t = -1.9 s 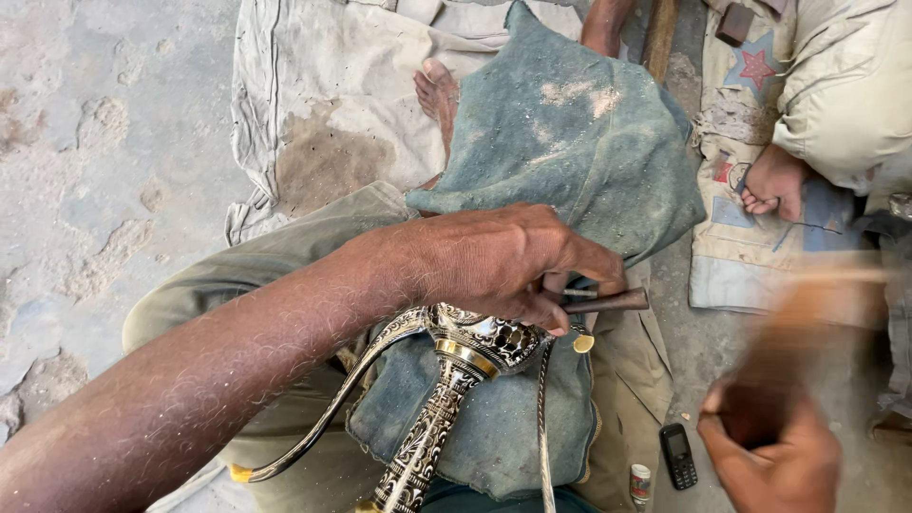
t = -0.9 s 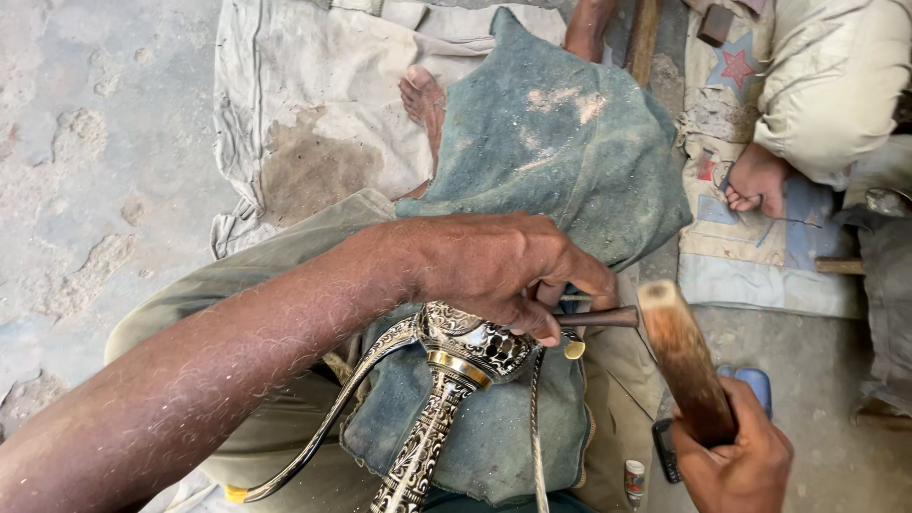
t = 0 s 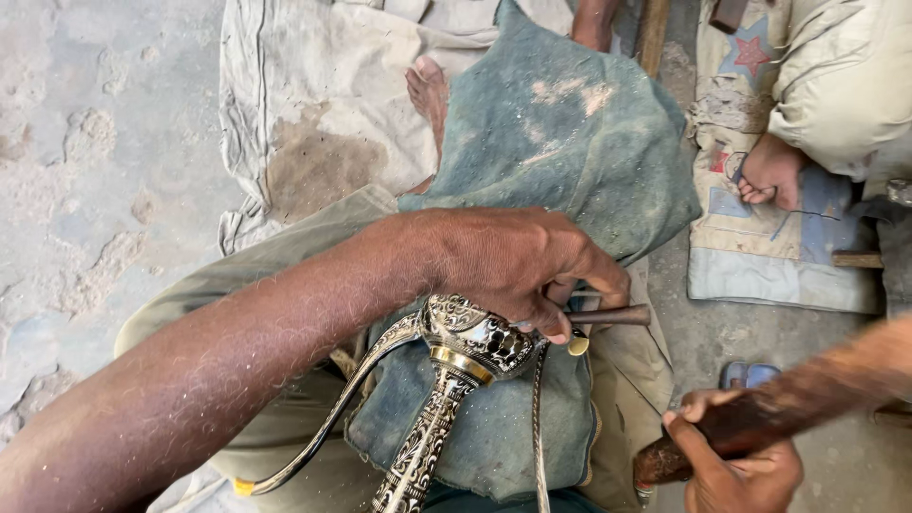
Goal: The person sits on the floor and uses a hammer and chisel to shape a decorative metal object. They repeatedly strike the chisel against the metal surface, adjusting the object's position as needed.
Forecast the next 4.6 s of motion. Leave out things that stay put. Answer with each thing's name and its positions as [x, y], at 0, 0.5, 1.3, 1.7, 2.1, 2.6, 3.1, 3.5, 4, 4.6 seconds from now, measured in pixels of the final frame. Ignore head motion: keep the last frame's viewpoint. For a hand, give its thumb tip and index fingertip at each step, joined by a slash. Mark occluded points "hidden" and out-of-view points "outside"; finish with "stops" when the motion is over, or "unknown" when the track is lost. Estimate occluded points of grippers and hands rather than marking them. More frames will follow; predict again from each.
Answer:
wooden mallet stick: [784, 403] [678, 374] [756, 426] [724, 494] [741, 468] [784, 372] [697, 367] [800, 418] [801, 347] [836, 432]
small metal chisel: [606, 316] [601, 326] [597, 330] [500, 200] [577, 360] [606, 362] [604, 362] [606, 358] [602, 357] [597, 359]
left hand: [557, 351]/[619, 314] [556, 351]/[614, 320] [555, 354]/[609, 328] [496, 261]/[494, 229] [561, 397]/[578, 348] [572, 395]/[610, 347] [559, 390]/[608, 347] [567, 386]/[609, 341] [566, 386]/[602, 338] [561, 389]/[597, 339]
right hand: [670, 418]/[707, 407] [653, 407]/[678, 394] [659, 410]/[682, 403] [657, 470]/[696, 452] [624, 450]/[671, 421] [698, 449]/[715, 425] [724, 438]/[738, 397] [728, 428]/[751, 404] [751, 428]/[766, 409] [770, 429]/[788, 412]

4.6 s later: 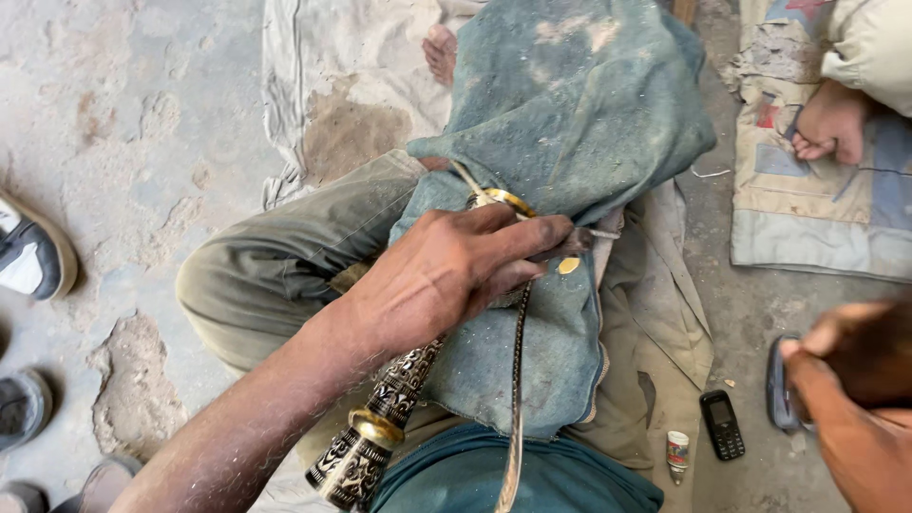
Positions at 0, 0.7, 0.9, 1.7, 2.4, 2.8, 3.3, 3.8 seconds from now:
wooden mallet stick: [869, 356] [819, 300] [846, 365] [777, 412] [702, 394] [828, 411] [881, 443] [850, 496]
small metal chisel: [567, 245] [560, 250] [559, 248] [527, 269] [547, 304] [543, 298] [541, 289] [539, 284]
left hand: [532, 277]/[566, 224] [529, 280]/[561, 228] [526, 280]/[559, 228] [510, 291]/[555, 242] [506, 287]/[566, 283] [506, 291]/[572, 273] [507, 285]/[569, 266] [501, 282]/[567, 265]
right hand: [792, 358]/[813, 339] [787, 360]/[813, 337] [769, 346]/[790, 338] [666, 398]/[720, 367] [662, 455]/[708, 425] [696, 453]/[733, 432] [738, 445]/[776, 443] [724, 442]/[766, 427]

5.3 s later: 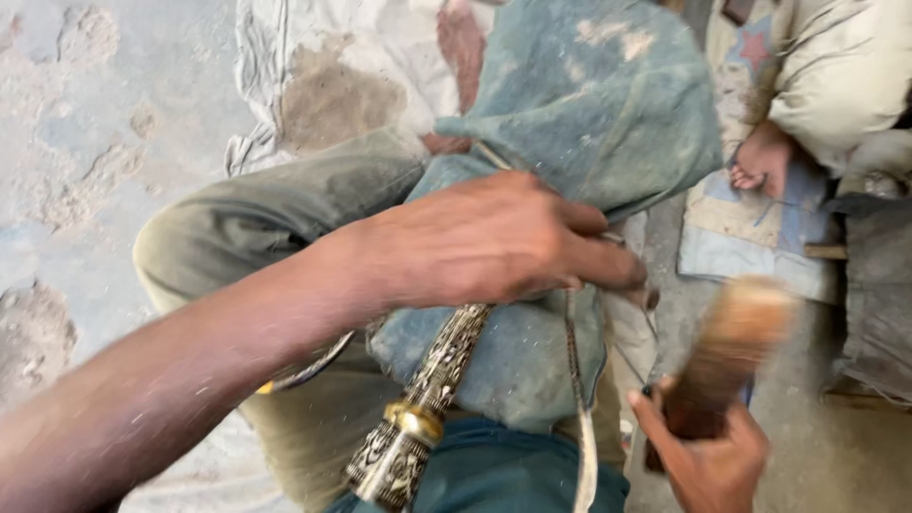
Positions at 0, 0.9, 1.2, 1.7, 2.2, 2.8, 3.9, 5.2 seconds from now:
wooden mallet stick: [720, 370] [819, 254] [761, 181] [767, 190] [705, 193] [725, 196] [727, 208] [716, 210]
small metal chisel: [633, 294] [611, 220] [601, 208] [605, 209] [601, 209] [608, 213] [596, 217] [565, 191]
left hand: [600, 279]/[659, 264] [604, 253]/[600, 214] [598, 251]/[605, 193] [597, 251]/[607, 192] [592, 248]/[600, 199] [597, 253]/[616, 198] [593, 258]/[596, 212] [582, 233]/[552, 200]
right hand: [663, 424]/[674, 403] [740, 334]/[763, 319] [725, 317]/[742, 301] [713, 316]/[728, 300] [699, 317]/[711, 302] [700, 317]/[712, 304] [701, 338]/[697, 327] [715, 297]/[717, 289]

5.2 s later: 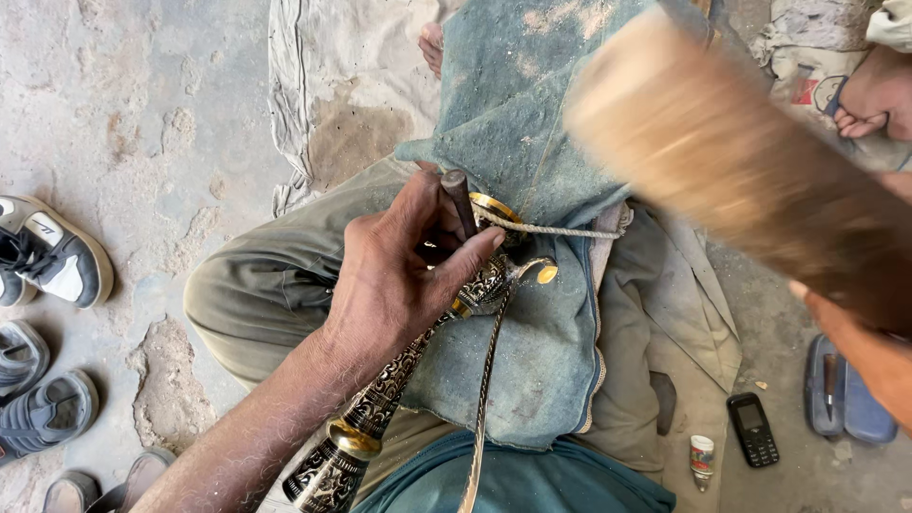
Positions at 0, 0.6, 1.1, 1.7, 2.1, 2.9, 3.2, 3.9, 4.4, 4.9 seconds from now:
wooden mallet stick: [755, 178] [684, 202] [675, 183] [804, 114] [655, 184] [828, 131] [833, 143] [816, 302] [744, 304] [805, 282]
small metal chisel: [463, 204] [482, 214] [479, 204] [482, 203] [483, 206] [480, 204] [499, 206] [524, 187] [561, 229] [560, 223]
left hand: [492, 245]/[451, 215] [498, 242]/[476, 212] [494, 239]/[478, 195] [493, 240]/[482, 191] [494, 239]/[484, 192] [497, 245]/[484, 190] [509, 248]/[503, 195] [515, 230]/[529, 172] [534, 262]/[586, 213] [529, 262]/[583, 208]
right hand: [763, 291]/[771, 279] [751, 218]/[762, 204] [764, 261]/[763, 212] [765, 235]/[759, 179] [748, 234]/[749, 162] [774, 253]/[797, 191] [765, 259]/[778, 204] [733, 362]/[754, 312] [674, 384]/[694, 347] [720, 377]/[742, 328]

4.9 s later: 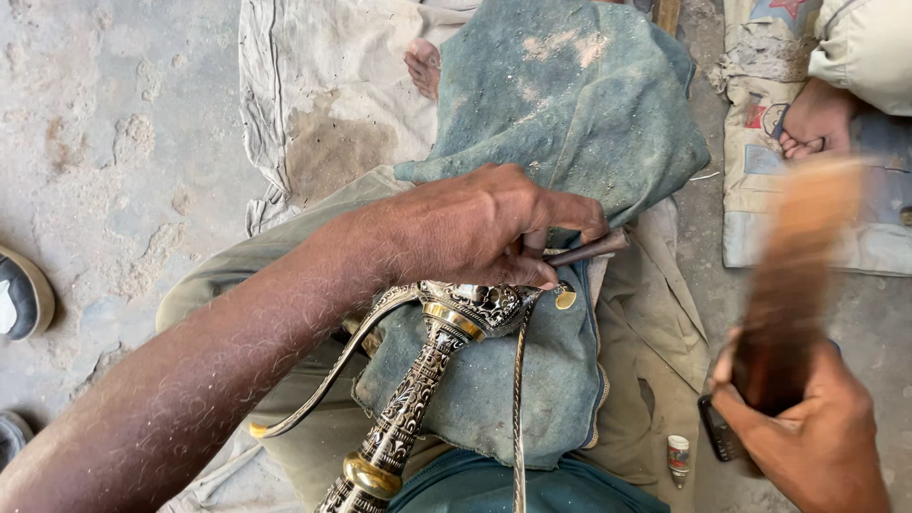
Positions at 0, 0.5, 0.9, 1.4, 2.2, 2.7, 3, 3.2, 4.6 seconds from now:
wooden mallet stick: [787, 299] [711, 317] [838, 339] [771, 331] [767, 325] [731, 368] [784, 425] [674, 375] [693, 340]
small metal chisel: [584, 252] [591, 255] [595, 257] [596, 262] [597, 268] [602, 267] [602, 289] [600, 294] [600, 266]
left hand: [554, 290]/[606, 237] [557, 290]/[612, 237] [549, 298]/[608, 244] [549, 303]/[606, 257] [554, 307]/[597, 276] [561, 311]/[623, 266] [554, 312]/[613, 285] [558, 312]/[626, 284] [568, 303]/[626, 239]
right hand: [714, 387]/[733, 341] [708, 386]/[731, 342] [730, 392]/[756, 353] [721, 395]/[742, 358] [711, 394]/[741, 366] [663, 420]/[691, 385] [676, 417]/[689, 400] [645, 422]/[664, 398] [672, 431]/[694, 388]

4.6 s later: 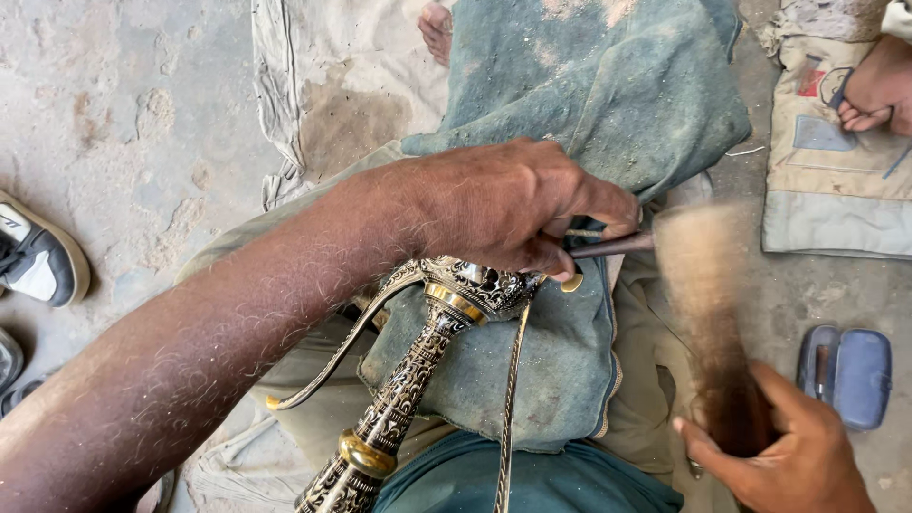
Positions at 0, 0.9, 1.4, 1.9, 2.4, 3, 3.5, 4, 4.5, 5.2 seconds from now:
wooden mallet stick: [715, 328] [806, 339] [881, 420] [874, 401] [803, 436] [870, 413] [729, 376] [805, 454] [793, 379] [867, 171]
small metal chisel: [610, 247] [571, 276] [584, 309] [588, 308] [551, 305] [572, 339] [581, 358] [194, 255] [421, 274] [506, 243]
left hand: [573, 286]/[641, 217] [536, 314]/[571, 267] [537, 321]/[573, 286] [545, 310]/[608, 289] [520, 320]/[573, 280] [504, 311]/[568, 303] [536, 309]/[585, 308] [229, 265]/[211, 241] [471, 296]/[444, 273] [512, 290]/[506, 239]
right hand: [686, 422]/[713, 379] [710, 431]/[742, 390] [796, 391]/[809, 393] [759, 411]/[799, 405] [688, 424]/[734, 416] [779, 441]/[815, 435] [706, 412]/[735, 412] [660, 413]/[686, 405] [650, 390]/[674, 368] [847, 320]/[878, 289]

